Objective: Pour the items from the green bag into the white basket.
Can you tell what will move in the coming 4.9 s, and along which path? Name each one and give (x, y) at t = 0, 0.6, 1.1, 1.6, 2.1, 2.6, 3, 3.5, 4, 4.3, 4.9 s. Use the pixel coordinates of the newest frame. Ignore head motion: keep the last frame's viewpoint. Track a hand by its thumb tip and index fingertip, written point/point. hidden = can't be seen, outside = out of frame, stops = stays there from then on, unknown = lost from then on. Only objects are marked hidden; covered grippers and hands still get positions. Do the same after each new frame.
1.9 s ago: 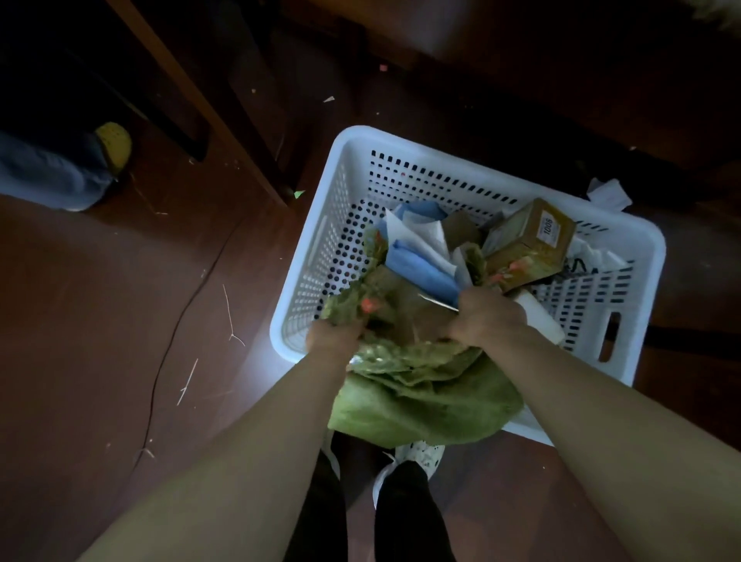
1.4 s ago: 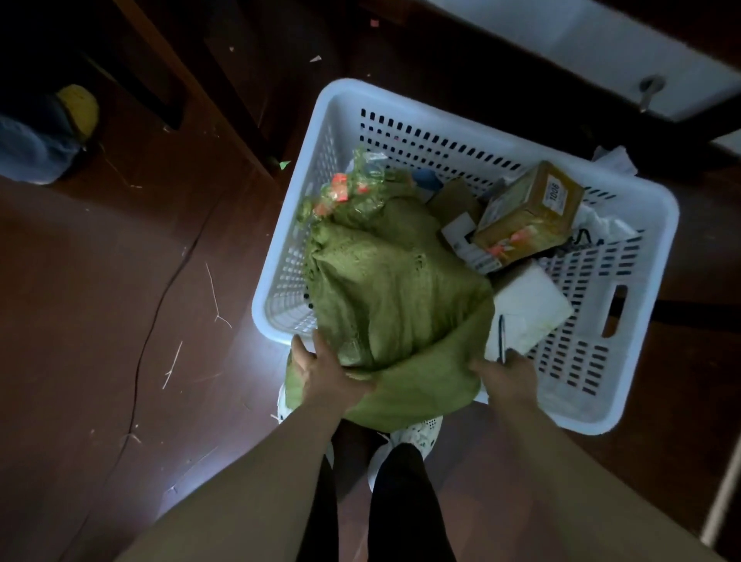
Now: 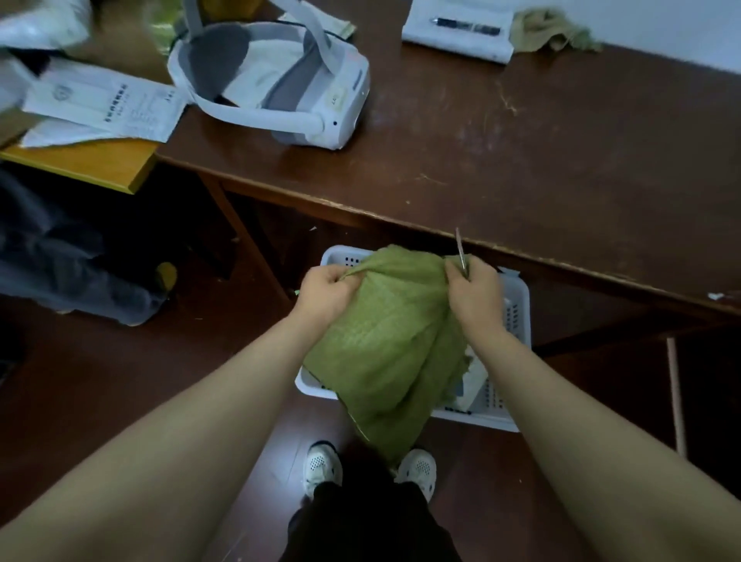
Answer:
green woven bag: (391, 342) (393, 296) (387, 323) (423, 338) (461, 210) (503, 198) (526, 123) (484, 180) (488, 255) (453, 248) (507, 267)
slim metal cutting tool: (461, 251) (515, 195) (560, 221) (568, 164) (654, 48) outside outside outside (636, 32) (702, 75) (699, 83)
bunch of blue and white mail parcels: (469, 382) (507, 462) stops
left hand: (368, 268)/(370, 285) (372, 220)/(376, 222) (382, 174)/(393, 186) (390, 302)/(377, 262) outside outside outside (367, 63)/(346, 58) (571, 210)/(462, 150) (464, 187)/(447, 168) (605, 254)/(452, 121)
right hand: (447, 258)/(445, 281) (489, 207)/(490, 233) (494, 219)/(526, 204) (510, 176)/(519, 202) (608, 68)/(611, 103) (664, 73)/(686, 73) (696, 82)/outside (635, 165)/(656, 159) (524, 147)/(566, 117) (572, 214)/outside (593, 166)/(614, 141)

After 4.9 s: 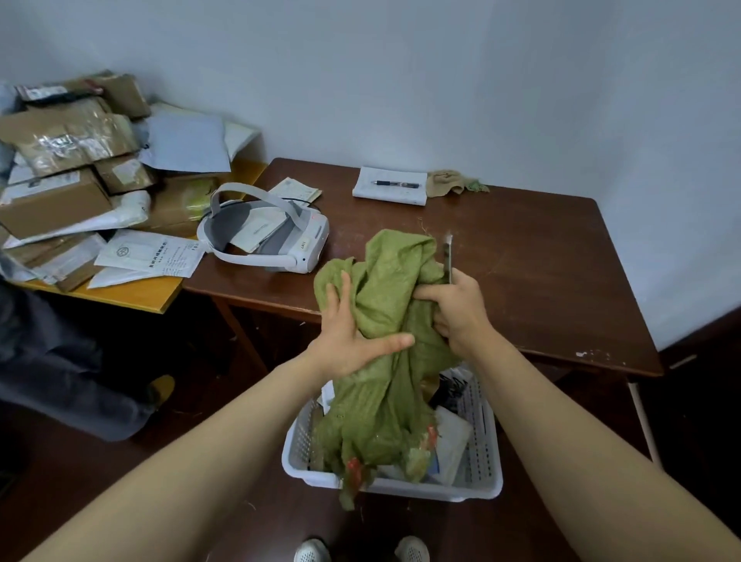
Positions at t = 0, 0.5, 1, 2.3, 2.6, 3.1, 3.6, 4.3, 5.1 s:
green woven bag: (382, 348) (360, 308) (366, 346) (379, 341) (432, 347) (471, 451) outside hidden hidden
slim metal cutting tool: (448, 257) (452, 321) (461, 312) (492, 347) (456, 362) outside hidden hidden hidden
left hand: (416, 338)/(354, 271) (354, 272)/(333, 266) (344, 326)/(319, 307) (334, 346)/(328, 337) (420, 341)/(424, 355) (441, 450)/(434, 427) outside unknown
right hand: (416, 293)/(419, 283) (406, 348)/(439, 314) (444, 315)/(437, 312) (457, 350)/(454, 343) (424, 382)/(417, 379) outside unknown

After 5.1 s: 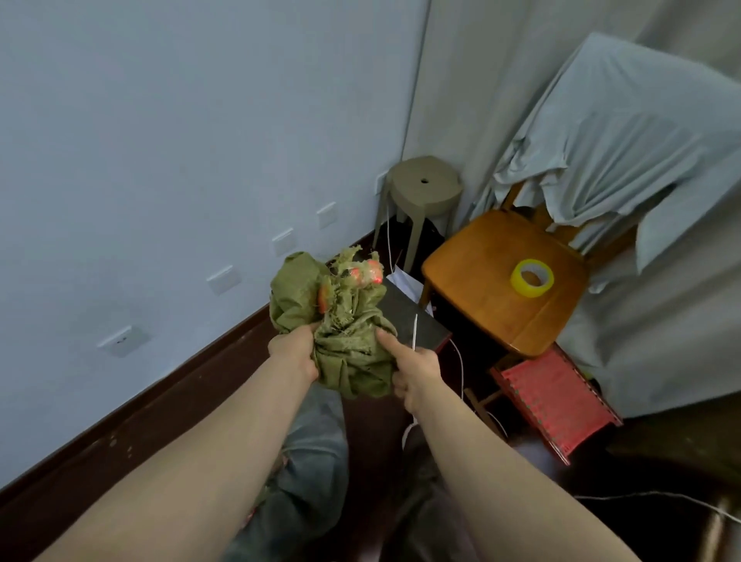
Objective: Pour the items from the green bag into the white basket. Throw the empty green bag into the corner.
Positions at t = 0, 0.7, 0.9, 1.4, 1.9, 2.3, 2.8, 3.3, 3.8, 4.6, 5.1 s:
green woven bag: (338, 324) (365, 271) (363, 270) (377, 259) (378, 263) (378, 263) (378, 263) (378, 263) hidden hidden hidden
gray woven bag: (303, 469) (303, 469) (303, 469) (303, 469) (303, 469) (303, 469) (303, 469) (303, 469) (279, 455) (245, 492) outside
slim metal cutting tool: (415, 333) (428, 218) (414, 224) (396, 239) (390, 251) (346, 274) (288, 354) (241, 427) (238, 466) (147, 539) outside
left hand: (339, 321)/(322, 323) (384, 227)/(369, 237) (383, 229)/(369, 238) (389, 249)/(385, 247) (366, 266)/(364, 270) (324, 307)/(328, 315) (279, 427)/(284, 427) (246, 471)/(225, 514) (274, 473)/(219, 510) outside outside
right hand: (375, 330)/(389, 349) (417, 216)/(417, 216) (407, 221)/(400, 222) (391, 237)/(390, 248) (385, 250)/(384, 259) (342, 278)/(345, 288) (288, 364)/(296, 369) (258, 434)/(250, 437) (257, 463)/(221, 474) (160, 536)/(164, 529) outside

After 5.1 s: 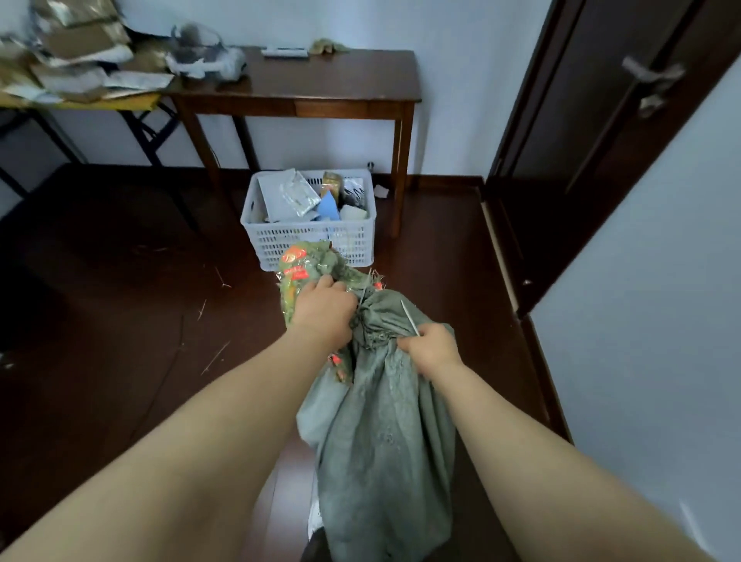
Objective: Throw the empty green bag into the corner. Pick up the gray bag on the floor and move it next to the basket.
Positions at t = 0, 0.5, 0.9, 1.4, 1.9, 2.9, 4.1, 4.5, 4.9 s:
gray woven bag: (376, 411) (292, 299) (286, 266) (287, 253) (297, 265) (297, 291) (299, 288) stops
slim metal cutting tool: (410, 319) (319, 226) (302, 208) (304, 214) (310, 225) (278, 244) (282, 232) stops
left hand: (341, 318)/(347, 305) (269, 221)/(276, 210) (262, 199)/(269, 192) (258, 224)/(266, 214) (281, 239)/(284, 228) (270, 251)/(264, 256) (261, 246)/(265, 254) (260, 237)/(262, 249) (282, 244)/(276, 239)
right hand: (397, 339)/(401, 346) (308, 243)/(311, 243) (286, 221)/(301, 224) (290, 226)/(291, 224) (305, 234)/(305, 232) (280, 248)/(277, 249) (278, 235)/(286, 240) (279, 248)/(285, 241) (278, 250)/(285, 243)

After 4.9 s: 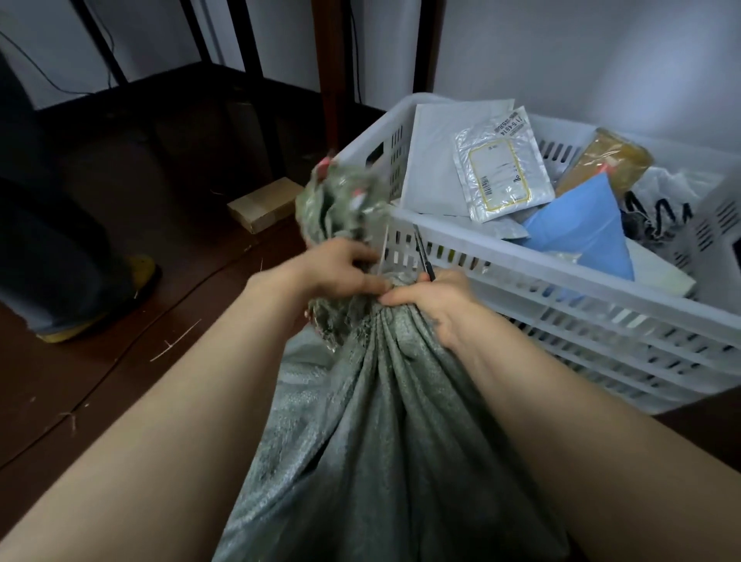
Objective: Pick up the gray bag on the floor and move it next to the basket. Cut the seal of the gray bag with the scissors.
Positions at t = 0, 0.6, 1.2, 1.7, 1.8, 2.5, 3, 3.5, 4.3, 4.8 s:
gray woven bag: (382, 423) (373, 427) (368, 430) (379, 436) (385, 434) (384, 441) (384, 442) (383, 436) (380, 434) (384, 440)
slim metal cutting tool: (424, 254) (438, 286) (431, 267) (433, 219) (422, 194) (414, 278) (416, 271) (395, 282) (378, 321) (382, 319)
left hand: (394, 288)/(384, 256) (360, 325)/(353, 288) (348, 290)/(375, 294) (369, 334)/(361, 280) (372, 323)/(364, 265) (379, 356)/(392, 310) (360, 304)/(352, 319) (345, 288)/(344, 315) (358, 282)/(360, 311) (365, 283)/(368, 310)
right hand: (368, 303)/(405, 283) (393, 277)/(399, 284) (379, 329)/(415, 308) (418, 240)/(417, 274) (432, 215)/(416, 259) (410, 290)/(398, 311) (404, 289)/(392, 294) (390, 298)/(379, 301) (383, 326)/(391, 350) (382, 352)/(382, 364)

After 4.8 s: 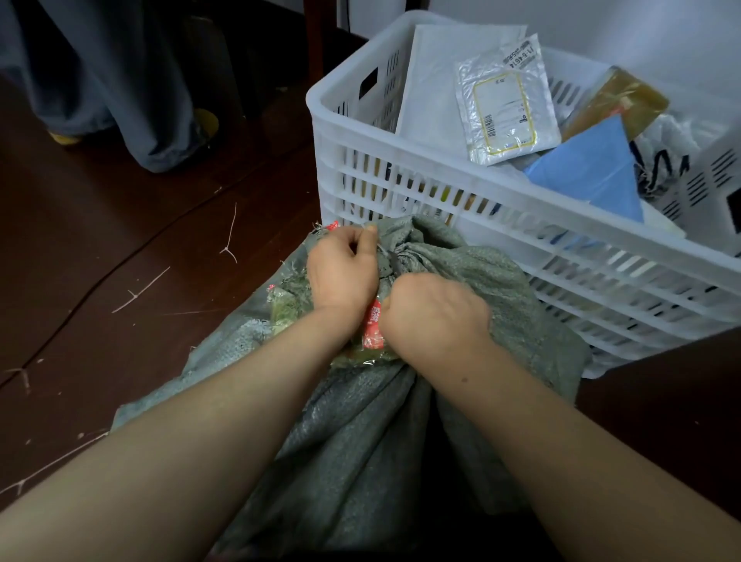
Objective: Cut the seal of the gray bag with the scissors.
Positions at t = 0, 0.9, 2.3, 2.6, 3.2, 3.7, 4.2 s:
left hand: (367, 222)/(370, 253) (361, 213)/(367, 235) (365, 215)/(366, 240) (361, 216)/(360, 241) (358, 212)/(358, 234) stops
right hand: (393, 296)/(392, 309) (400, 263)/(413, 292) (375, 280)/(386, 302) (367, 277)/(377, 300) (361, 279)/(370, 307) stops

